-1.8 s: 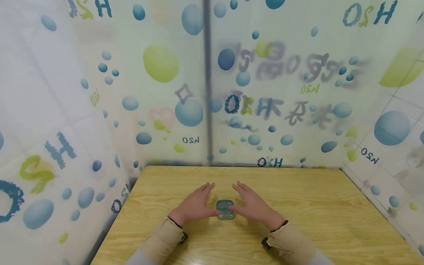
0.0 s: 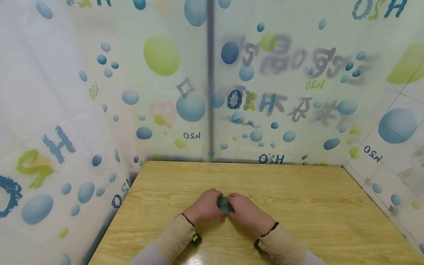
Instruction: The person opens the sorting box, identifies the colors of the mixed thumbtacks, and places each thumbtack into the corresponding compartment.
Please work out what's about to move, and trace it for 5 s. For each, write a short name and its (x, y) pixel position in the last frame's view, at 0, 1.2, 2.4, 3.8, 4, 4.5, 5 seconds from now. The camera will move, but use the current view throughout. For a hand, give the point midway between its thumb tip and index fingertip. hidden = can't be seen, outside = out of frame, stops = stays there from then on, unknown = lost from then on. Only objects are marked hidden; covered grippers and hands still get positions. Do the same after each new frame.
right hand: (224, 209) (227, 216) (227, 216) (226, 212) (225, 208) (224, 200) (229, 193)

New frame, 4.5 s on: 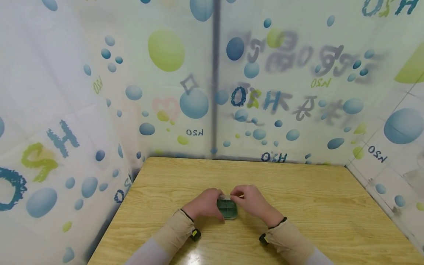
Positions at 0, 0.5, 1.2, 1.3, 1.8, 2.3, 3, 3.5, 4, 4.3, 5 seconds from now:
green compartment box with clear lid: (227, 209) (228, 209) (229, 207) (229, 207) (227, 205) (226, 202) stops
left hand: (221, 211) (221, 210) (218, 211) (220, 209) (220, 207) (219, 206) stops
right hand: (227, 197) (232, 191) (234, 188) (235, 188) (232, 188) (232, 186) (249, 178) (249, 188) (249, 194) stops

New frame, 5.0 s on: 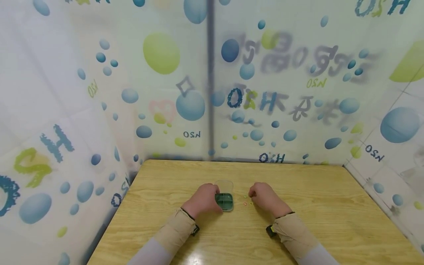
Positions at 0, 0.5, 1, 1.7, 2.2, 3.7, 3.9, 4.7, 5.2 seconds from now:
red thumbtack: (251, 197) (252, 197) (252, 196) (252, 197) (251, 196) (246, 181) (247, 179) (254, 179) (253, 180)
right hand: (248, 198) (249, 198) (250, 198) (250, 199) (250, 197) (243, 181) (245, 180) (250, 181) (250, 181)

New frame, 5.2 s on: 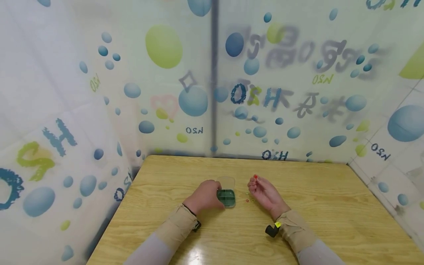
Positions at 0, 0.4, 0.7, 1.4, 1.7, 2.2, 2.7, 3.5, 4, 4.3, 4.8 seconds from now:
red thumbtack: (255, 177) (252, 177) (244, 180) (227, 188) (225, 189) (225, 189) (224, 189) (224, 191) (221, 194) stops
right hand: (252, 178) (248, 177) (240, 181) (224, 188) (222, 190) (222, 189) (221, 190) (223, 190) (234, 184) (240, 185) (243, 189)

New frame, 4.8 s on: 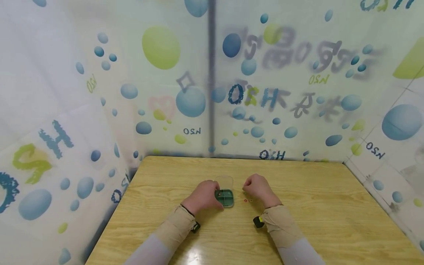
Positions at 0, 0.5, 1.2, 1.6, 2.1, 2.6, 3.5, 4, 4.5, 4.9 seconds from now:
green thumbtack: hidden (246, 194) (246, 194) (246, 194) (245, 193) (245, 192) (244, 183) (246, 179) (249, 178) (252, 176)
right hand: (241, 189) (242, 193) (243, 194) (244, 193) (245, 191) (245, 190) (241, 185) (243, 179) (245, 177) (249, 175)

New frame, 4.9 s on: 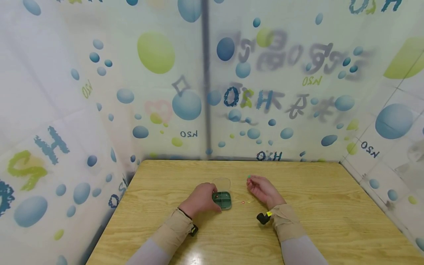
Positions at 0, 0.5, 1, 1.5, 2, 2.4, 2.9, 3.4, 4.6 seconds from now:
green thumbtack: (249, 177) (253, 173) (250, 175) (243, 176) (232, 182) (229, 186) (227, 190) stops
right hand: (246, 177) (250, 173) (248, 174) (238, 177) (229, 183) (225, 187) (224, 191) stops

